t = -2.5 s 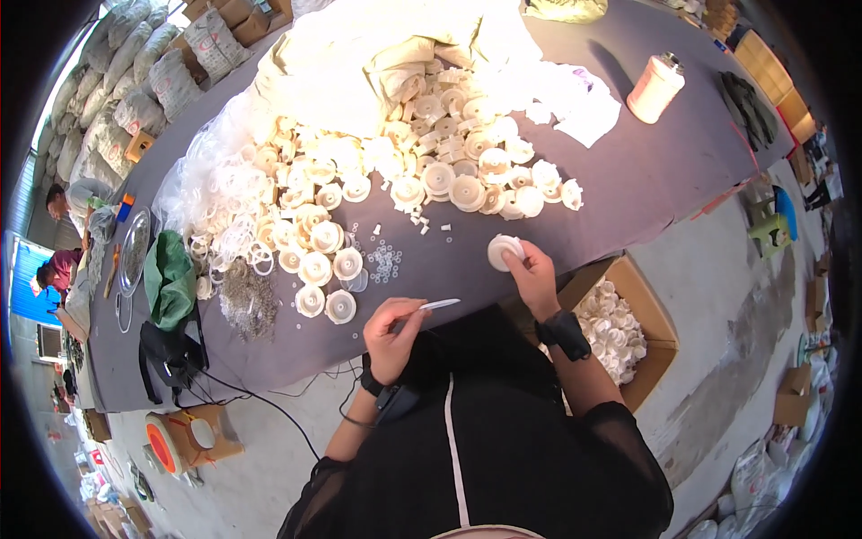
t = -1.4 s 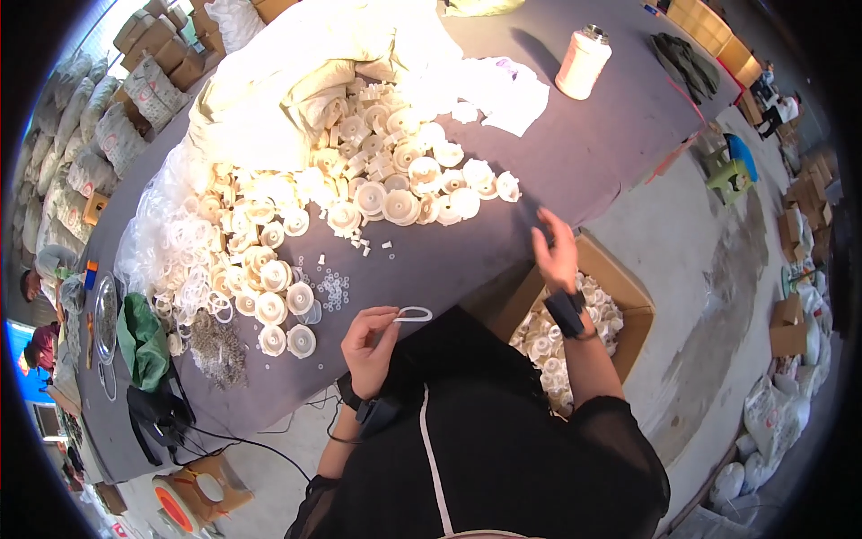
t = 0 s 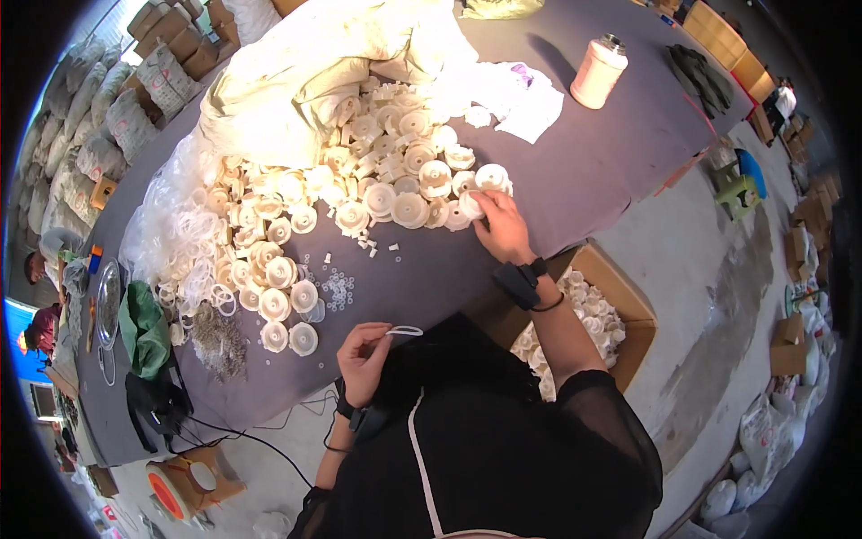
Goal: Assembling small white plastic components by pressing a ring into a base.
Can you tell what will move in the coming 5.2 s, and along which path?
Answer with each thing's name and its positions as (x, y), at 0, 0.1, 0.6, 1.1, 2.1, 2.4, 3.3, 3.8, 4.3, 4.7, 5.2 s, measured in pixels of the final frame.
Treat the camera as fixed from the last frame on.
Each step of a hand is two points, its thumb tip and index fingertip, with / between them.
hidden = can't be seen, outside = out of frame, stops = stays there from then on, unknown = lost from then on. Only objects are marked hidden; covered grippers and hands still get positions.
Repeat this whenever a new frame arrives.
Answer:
thin white plastic ring: (404, 330) (409, 329) (408, 328) (412, 326) (403, 321) (397, 320) (404, 326) (405, 331) (399, 330) (363, 304) (389, 316)
white round plastic base: (473, 205) (469, 204) (499, 222) (584, 325) hidden hidden hidden hidden hidden hidden hidden
white round plastic base: (409, 210) (409, 210) (409, 210) (409, 210) (409, 210) (409, 210) (409, 210) (409, 210) (402, 235) (395, 305) (385, 319)
white round plastic base: hidden hidden hidden hidden hidden (402, 219) (442, 239) (440, 268) (438, 292) (436, 315) (424, 329)
left hand: (388, 337)/(387, 331) (392, 337)/(392, 329) (393, 334)/(394, 329) (396, 329)/(397, 323) (386, 329)/(386, 322) (384, 332)/(384, 325) (389, 332)/(389, 325) (390, 334)/(390, 326) (385, 333)/(384, 328) (353, 322)/(350, 318) (375, 334)/(371, 327)
right hand: (477, 224)/(473, 194) (475, 223)/(473, 193) (513, 228)/(500, 218) (592, 318)/(587, 323) (409, 224)/(402, 201) (404, 233)/(398, 211) (443, 204)/(438, 225) (429, 251)/(435, 250) (418, 247)/(414, 240) (411, 287)/(410, 294) (406, 296)/(397, 306)

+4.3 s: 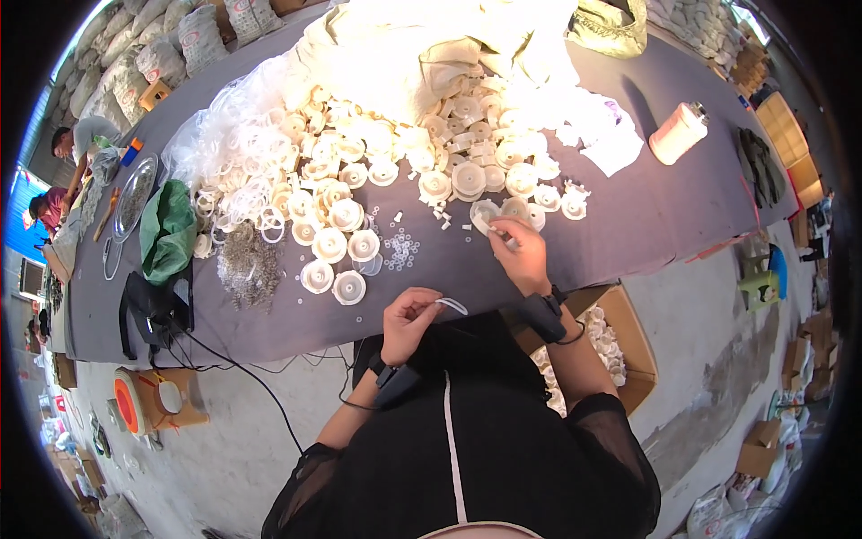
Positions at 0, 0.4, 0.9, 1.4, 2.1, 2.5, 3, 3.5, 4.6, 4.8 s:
thin white plastic ring: (451, 306) (437, 269) (456, 289) (454, 282) (453, 302) (458, 308) (460, 288) (507, 301) hidden hidden
white round plastic base: (486, 217) (466, 279) (458, 289) (457, 281) (454, 302) (459, 308) (462, 288) (510, 301) hidden hidden
white round plastic base: (501, 281) (497, 302) (484, 311) (476, 317) (489, 331) (485, 326) (479, 319) (520, 331) (472, 241) (458, 242)
white round plastic base: (467, 178) (467, 178) (467, 178) (467, 178) (467, 178) (467, 178) (467, 178) (467, 178) (450, 234) (439, 250)
left hand: (436, 306)/(438, 300) (420, 283)/(419, 278) (436, 301)/(438, 293) (446, 302)/(440, 288) (432, 291)/(431, 291) (436, 295)/(439, 289) (448, 302)/(444, 269) (486, 293)/(494, 281) (455, 253)/(458, 233) (446, 274)/(450, 254)
right hand: (494, 234)/(493, 226) (483, 268)/(478, 274) (477, 275)/(464, 282) (466, 290)/(463, 284) (471, 298)/(464, 304) (473, 285)/(462, 298) (481, 273)/(468, 287) (529, 292)/(516, 297) (487, 260)/(483, 234) (464, 258)/(458, 231)

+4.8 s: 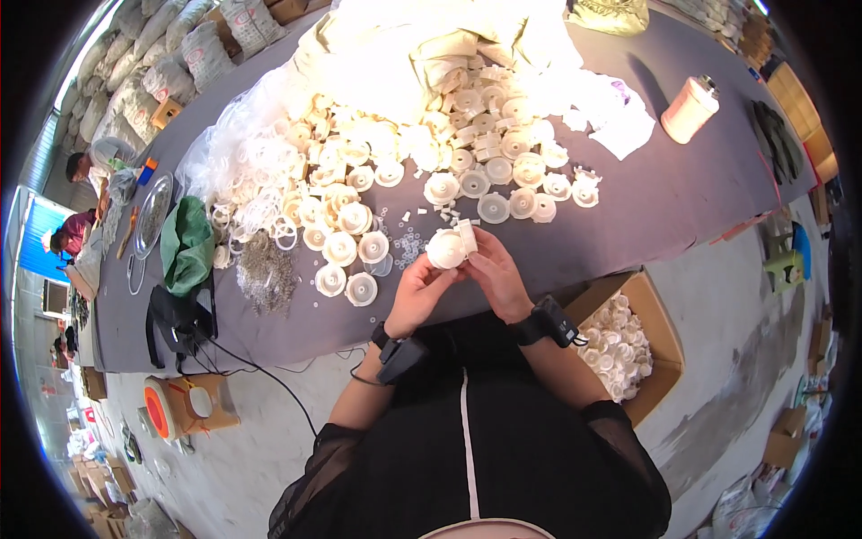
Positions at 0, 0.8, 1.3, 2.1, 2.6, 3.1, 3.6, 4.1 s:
white round plastic base: (465, 239) (475, 251) (468, 260) (460, 233) (484, 244) (471, 255) (467, 259) (456, 286)
white round plastic base: (446, 248) (470, 248) (462, 262) (434, 245) stops
thin white plastic ring: hidden hidden hidden (374, 235) (423, 233) (470, 256) (467, 260) (456, 287)
left hand: (454, 271)/(458, 251) (428, 262)/(433, 285) (288, 225)/(278, 209) (359, 251)/(359, 235) (410, 243)/(412, 239) (452, 273)/(460, 263) (448, 278)/(444, 263) (437, 275)/(439, 266)
right hand: (471, 254)/(465, 228) (486, 239)/(468, 236) (472, 249)/(464, 242) (462, 239)/(468, 215) (487, 244)/(492, 222) (490, 248)/(479, 233) (480, 262)/(479, 240) (470, 276)/(460, 261)

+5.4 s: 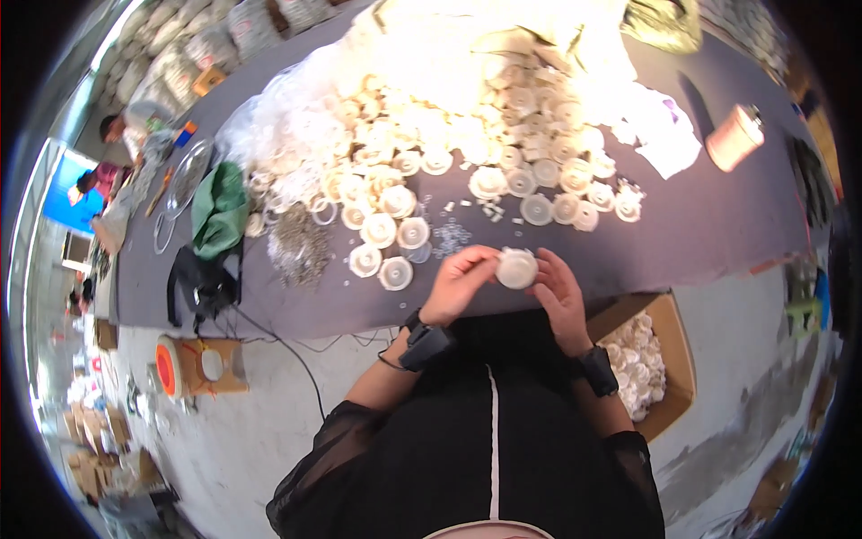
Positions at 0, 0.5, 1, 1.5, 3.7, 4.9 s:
white round plastic base: (516, 268) (496, 270) (480, 264) (493, 261) hidden hidden
thin white plastic ring: hidden (320, 210) (452, 239) (492, 263) hidden hidden
white round plastic base: (488, 183) (488, 183) (488, 183) (488, 183) (487, 221) (504, 275)
left hand: (493, 264)/(501, 259) (322, 221)/(319, 213) (430, 252)/(432, 243) (473, 274)/(474, 270) (465, 215)/(473, 214) (311, 188)/(308, 186)
right hand: (543, 285)/(542, 261) (503, 264)/(494, 257) (492, 262)/(485, 250) (512, 263)/(499, 245) (608, 309)/(606, 294) (522, 253)/(502, 254)

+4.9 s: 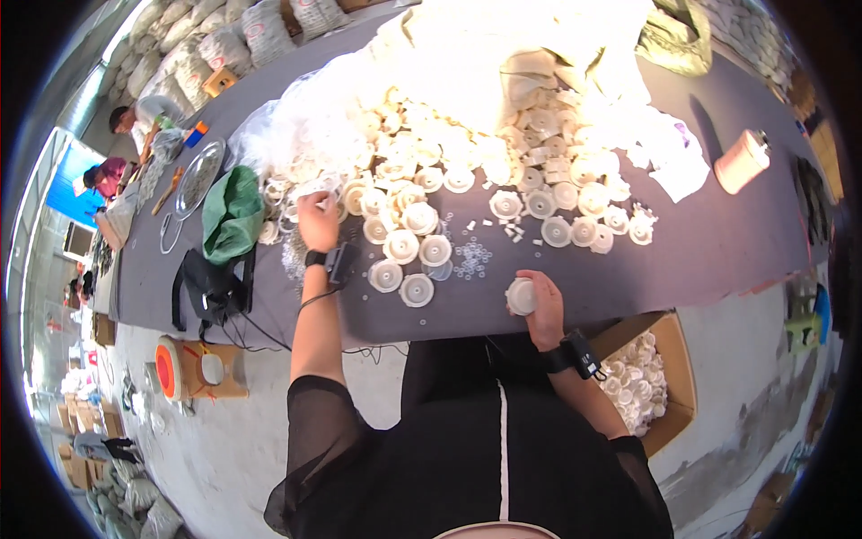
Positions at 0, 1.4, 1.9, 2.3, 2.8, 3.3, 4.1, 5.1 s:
white round plastic base: (521, 295) (515, 315) (522, 320) (538, 322) (544, 303) (567, 332) hidden hidden
thin white plastic ring: (323, 197) (513, 316) (521, 321) (536, 323) (540, 304) (566, 331) hidden hidden
white round plastic base: (505, 205) (505, 205) (505, 205) (505, 205) (505, 205) (505, 205) (504, 225) (503, 280)
left hand: (330, 200)/(326, 197) (500, 297)/(499, 296) (505, 299)/(513, 308) (518, 306)/(529, 318) (519, 311)/(533, 303) (535, 295)/(539, 308) (483, 226)/(488, 222) (333, 203)/(332, 202)
right hand: (540, 274)/(520, 275) (529, 301)/(522, 290) (538, 286)/(535, 279) (561, 281)/(546, 283) (563, 294)/(559, 283) (595, 308)/(584, 305) (571, 324)/(566, 313) (514, 286)/(502, 274)

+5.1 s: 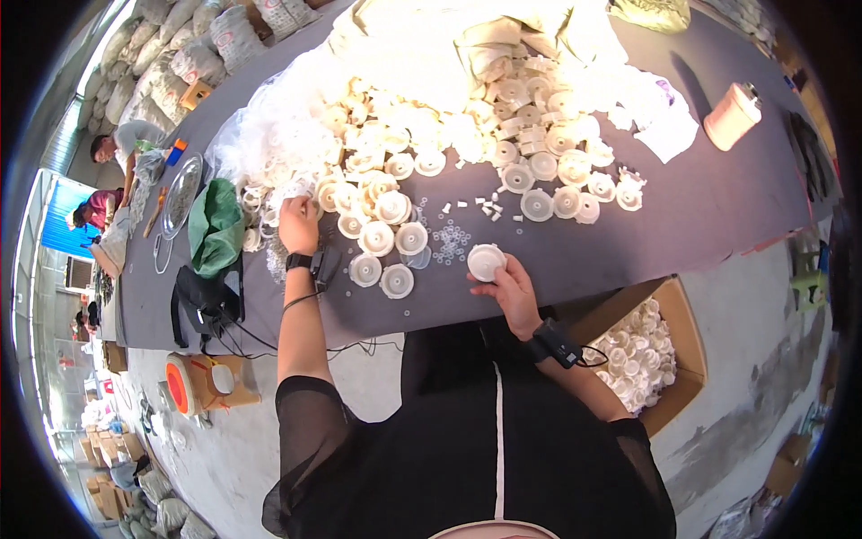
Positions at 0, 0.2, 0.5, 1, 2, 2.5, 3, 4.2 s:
white round plastic base: (486, 263) (481, 265) (483, 264) (481, 267) (483, 287) (489, 308) (521, 309) (539, 303)
thin white plastic ring: hidden hidden (286, 199) (489, 288) (483, 290) (489, 310) (521, 309) (539, 303)
left hand: (309, 203)/(308, 202) (307, 209)/(307, 206) (281, 204)/(280, 200) (470, 285)/(467, 281) (459, 284)/(468, 276) (466, 284)/(487, 300) (492, 283)/(498, 305) (462, 272)/(460, 269)
right hand: (498, 268)/(485, 256) (492, 273)/(482, 260) (491, 273)/(481, 260) (501, 271)/(482, 263) (510, 283)/(486, 277) (508, 282)/(490, 294) (556, 279)/(534, 297) (552, 295)/(547, 281)

